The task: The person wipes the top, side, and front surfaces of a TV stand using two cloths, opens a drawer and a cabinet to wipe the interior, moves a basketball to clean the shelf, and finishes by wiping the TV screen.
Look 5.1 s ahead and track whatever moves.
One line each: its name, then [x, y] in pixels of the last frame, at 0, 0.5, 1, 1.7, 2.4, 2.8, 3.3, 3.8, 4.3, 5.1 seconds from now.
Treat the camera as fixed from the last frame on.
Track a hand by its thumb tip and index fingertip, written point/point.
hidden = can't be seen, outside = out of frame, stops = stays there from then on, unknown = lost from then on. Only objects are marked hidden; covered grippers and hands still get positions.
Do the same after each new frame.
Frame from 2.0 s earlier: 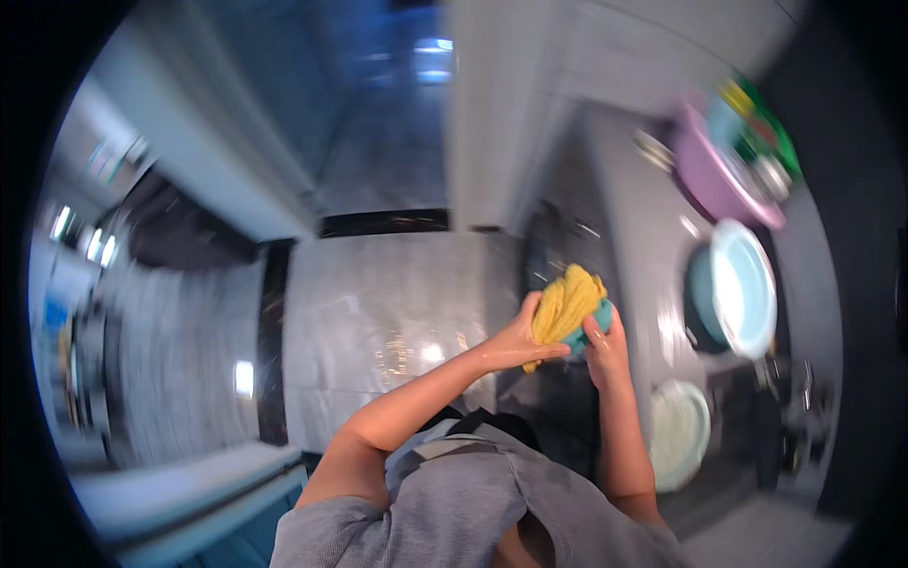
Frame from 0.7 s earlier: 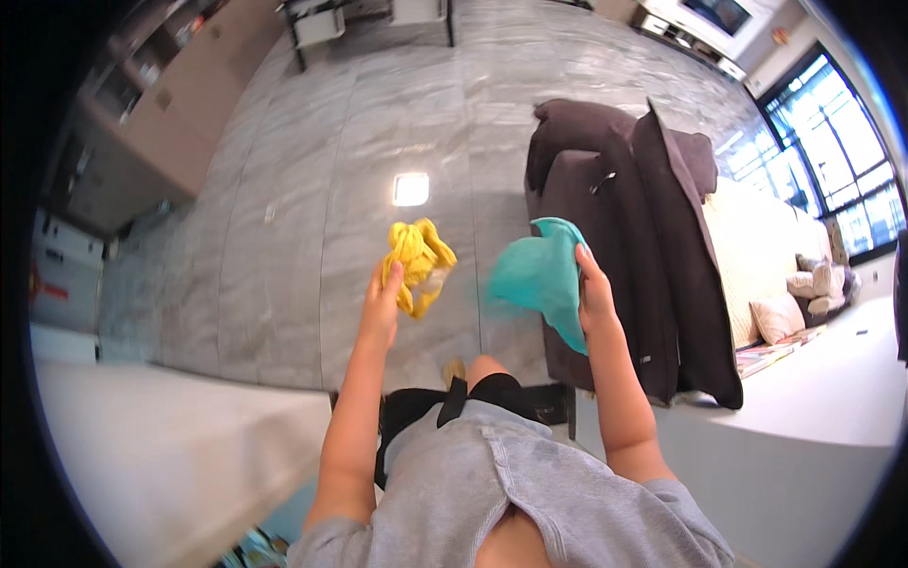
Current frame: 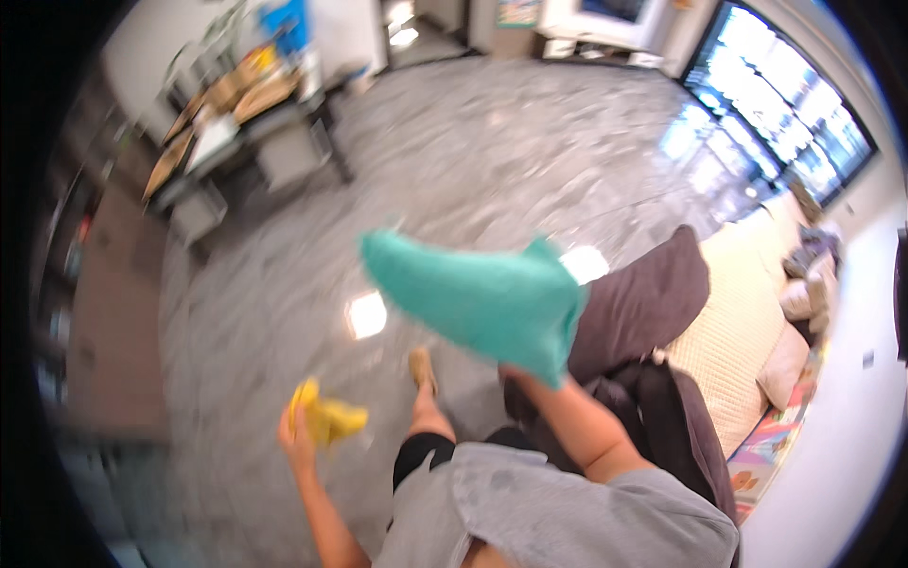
yellow cloth: [326, 415] [390, 137] [441, 66] [525, 31] [527, 17] [526, 27] [529, 41] stops
teal cloth: [490, 301] [544, 144] [548, 37] [585, 47] [593, 30] [560, 35] [549, 38] [563, 38] [551, 24] [551, 23]
left hand: [298, 407]/[305, 403] [361, 119]/[376, 123] [448, 65]/[448, 66] [515, 25]/[521, 29] [530, 17]/[527, 16] [531, 29]/[527, 28] [535, 43]/[529, 41] stops
right hand: [518, 305]/[491, 289] [531, 143]/[535, 135] [546, 34]/[545, 35] [593, 45]/[586, 44] [591, 29]/[590, 30] [560, 36]/[561, 37] [546, 38]/[546, 38] [562, 38]/[561, 38] [550, 26]/[548, 24] [553, 23]/[550, 21]

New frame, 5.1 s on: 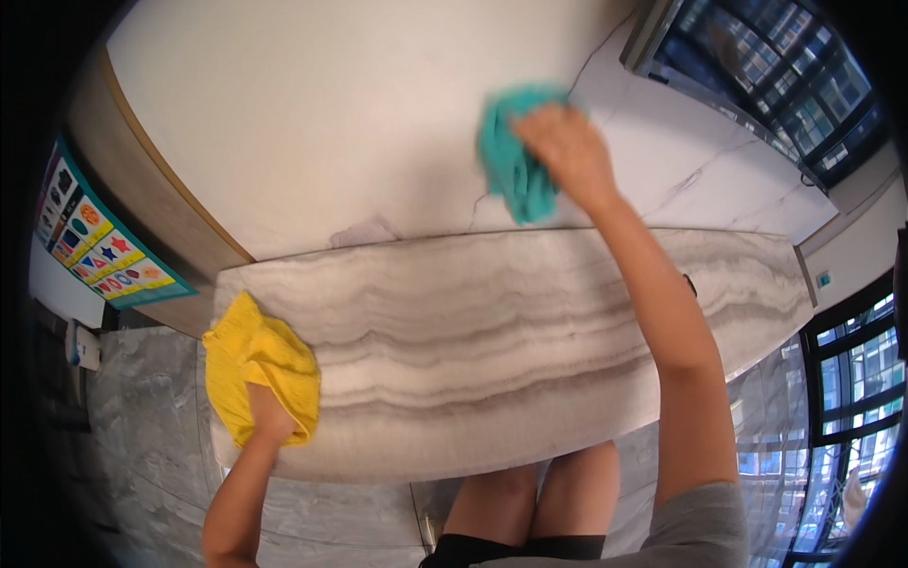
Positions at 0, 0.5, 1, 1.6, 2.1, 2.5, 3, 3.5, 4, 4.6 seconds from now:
yellow cloth: [261, 366] [261, 366] [262, 367] [263, 370] [265, 363] [258, 371] [254, 369] [315, 282] [538, 182] [389, 218]
teal cloth: [519, 149] [529, 198] [514, 183] [524, 188] [351, 199] [335, 92] [493, 197] [552, 200] [564, 388] [574, 388]
left hand: [306, 383]/[283, 353] [303, 379]/[277, 349] [302, 383]/[279, 352] [301, 383]/[277, 354] [314, 379]/[289, 348] [310, 384]/[290, 356] [289, 382]/[261, 353] [343, 285]/[332, 259] [582, 207]/[590, 190] [410, 226]/[420, 196]
right hand: [541, 148]/[518, 126] [541, 184]/[530, 156] [526, 178]/[516, 140] [512, 196]/[526, 148] [337, 199]/[306, 181] [271, 47]/[243, 13] [484, 192]/[464, 170] [490, 179]/[498, 157] [570, 404]/[553, 375] [578, 402]/[562, 376]

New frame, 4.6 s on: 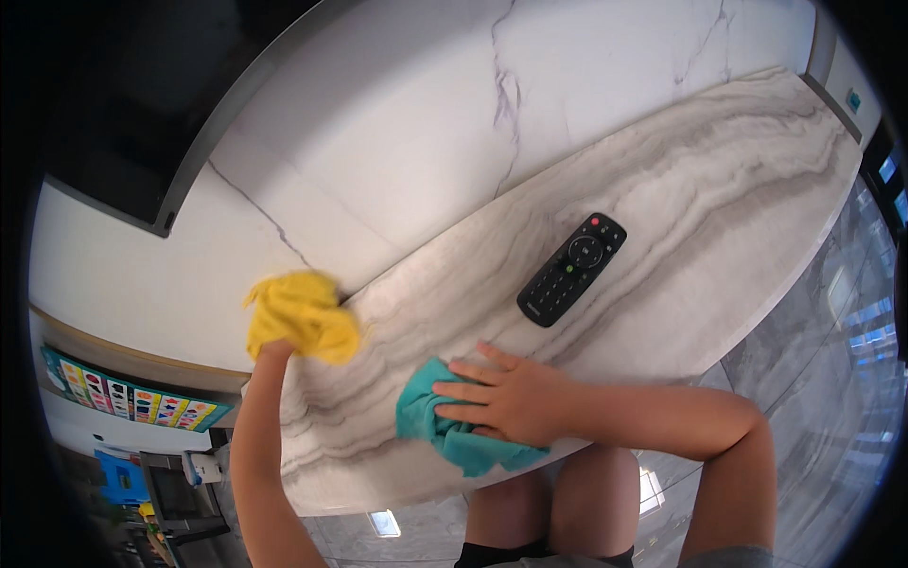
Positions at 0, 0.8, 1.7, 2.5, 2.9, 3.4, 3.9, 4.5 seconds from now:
yellow cloth: [302, 315] [606, 111] [329, 188] [510, 47] [260, 273] [286, 504] [286, 452] [290, 457]
teal cloth: [461, 420] [482, 463] [461, 425] [454, 423] [493, 369] [410, 453] [464, 272] [419, 288]
left hand: [322, 311]/[319, 283] [629, 109]/[619, 80] [357, 184]/[342, 140] [520, 61]/[517, 24] [269, 287]/[251, 258] [255, 482]/[233, 462] [262, 438]/[257, 417] [282, 435]/[272, 423]
right hand: [472, 435]/[441, 411] [450, 440]/[423, 416] [468, 430]/[454, 423] [468, 421]/[466, 417] [518, 326]/[505, 315] [398, 486]/[366, 451] [407, 267]/[427, 229] [388, 292]/[387, 273]

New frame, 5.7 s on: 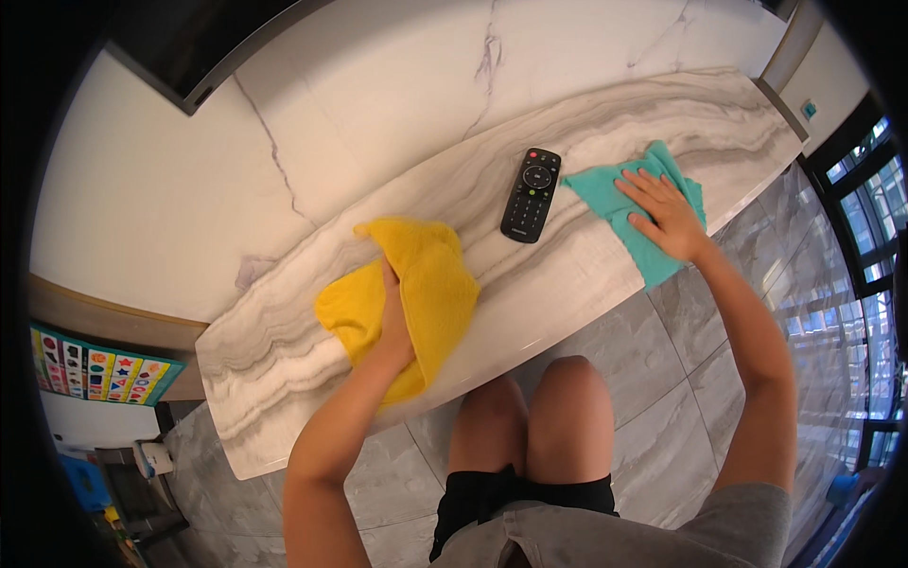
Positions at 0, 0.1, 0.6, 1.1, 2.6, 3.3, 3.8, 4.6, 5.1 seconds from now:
yellow cloth: [403, 298] [424, 252] [483, 171] [453, 156] [475, 173] [471, 236] [473, 199] [563, 131] [566, 130]
teal cloth: [644, 209] [645, 203] [645, 201] [646, 193] [584, 200] [616, 129] [696, 111] hidden hidden
black remote control: [531, 195] [531, 195] [531, 195] [541, 200] [238, 371] stops
left hand: [385, 249]/[434, 236] [413, 199]/[459, 192] [536, 161]/[537, 161] [573, 188]/[540, 171] [496, 187]/[483, 147] [512, 252]/[460, 245] [500, 208]/[464, 187] [579, 138]/[567, 118] [583, 131]/[565, 110]
right hand: [630, 219]/[619, 185] [631, 206]/[624, 173] [629, 195]/[629, 165] [629, 185]/[630, 157] [556, 209]/[540, 174] [582, 149]/[569, 118] [683, 107]/[678, 90] unknown

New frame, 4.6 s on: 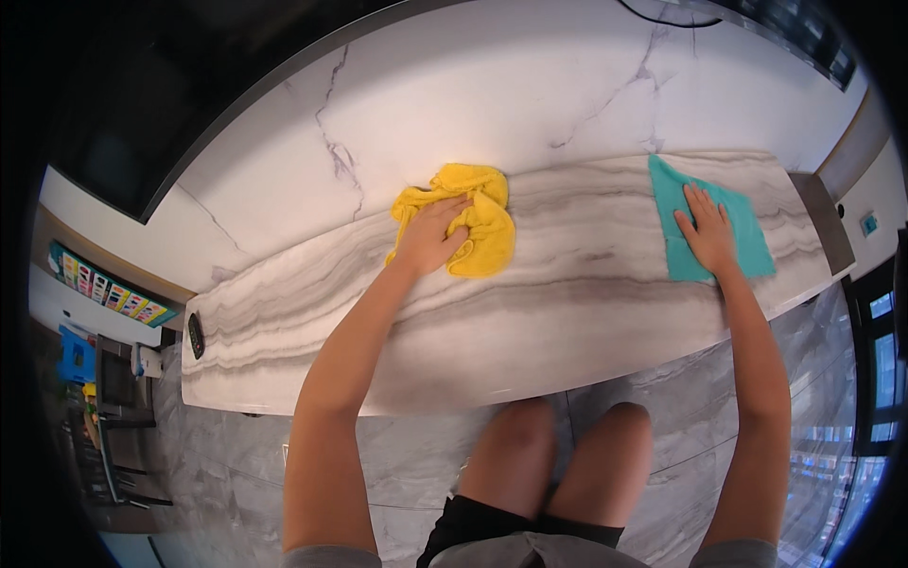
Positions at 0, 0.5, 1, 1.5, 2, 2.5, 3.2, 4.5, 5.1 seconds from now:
yellow cloth: [457, 217] [465, 215] [468, 215] [469, 212] [484, 209] [459, 214] [467, 210] [434, 233] [444, 234]
teal cloth: hidden hidden hidden hidden [657, 230] [583, 319] hidden [713, 266] [717, 255]
left hand: [466, 229]/[469, 202] [478, 220]/[473, 191] [483, 220]/[472, 191] [492, 216]/[477, 186] [493, 215]/[485, 186] [469, 229]/[467, 200] [488, 213]/[468, 183] [452, 237]/[443, 211] [452, 250]/[451, 218]

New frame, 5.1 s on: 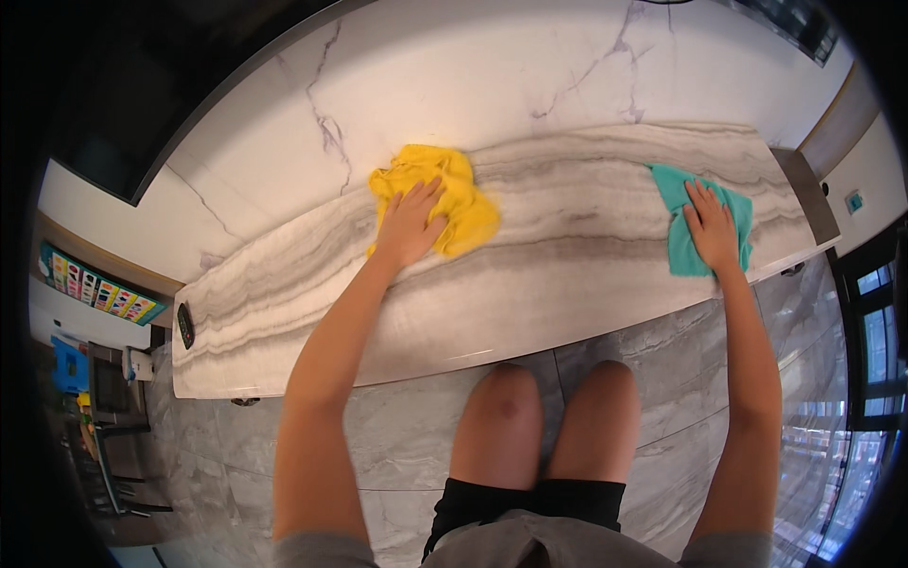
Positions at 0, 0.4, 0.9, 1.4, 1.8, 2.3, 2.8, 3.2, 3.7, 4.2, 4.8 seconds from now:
yellow cloth: [433, 202] [369, 264] [358, 267] [356, 266] [354, 266] [354, 264] [352, 265] [357, 258] [337, 262] [460, 201] [330, 338]
teal cloth: [702, 220] [533, 178] [498, 170] [521, 161] [517, 164] [518, 162] [514, 165] [505, 165] [589, 168] [676, 188] [561, 311]
left hand: [442, 216]/[440, 186] [376, 291]/[369, 252] [367, 290]/[358, 251] unknown
right hand: [689, 209]/[693, 185] [481, 175]/[472, 163] [461, 166]/[460, 160] [495, 149]/[501, 141] [496, 145]/[500, 138] [480, 155]/[485, 146] [484, 152]/[488, 144] [458, 164]/[463, 149] [565, 159]/[562, 137] [646, 178]/[655, 154] [543, 342]/[542, 290]

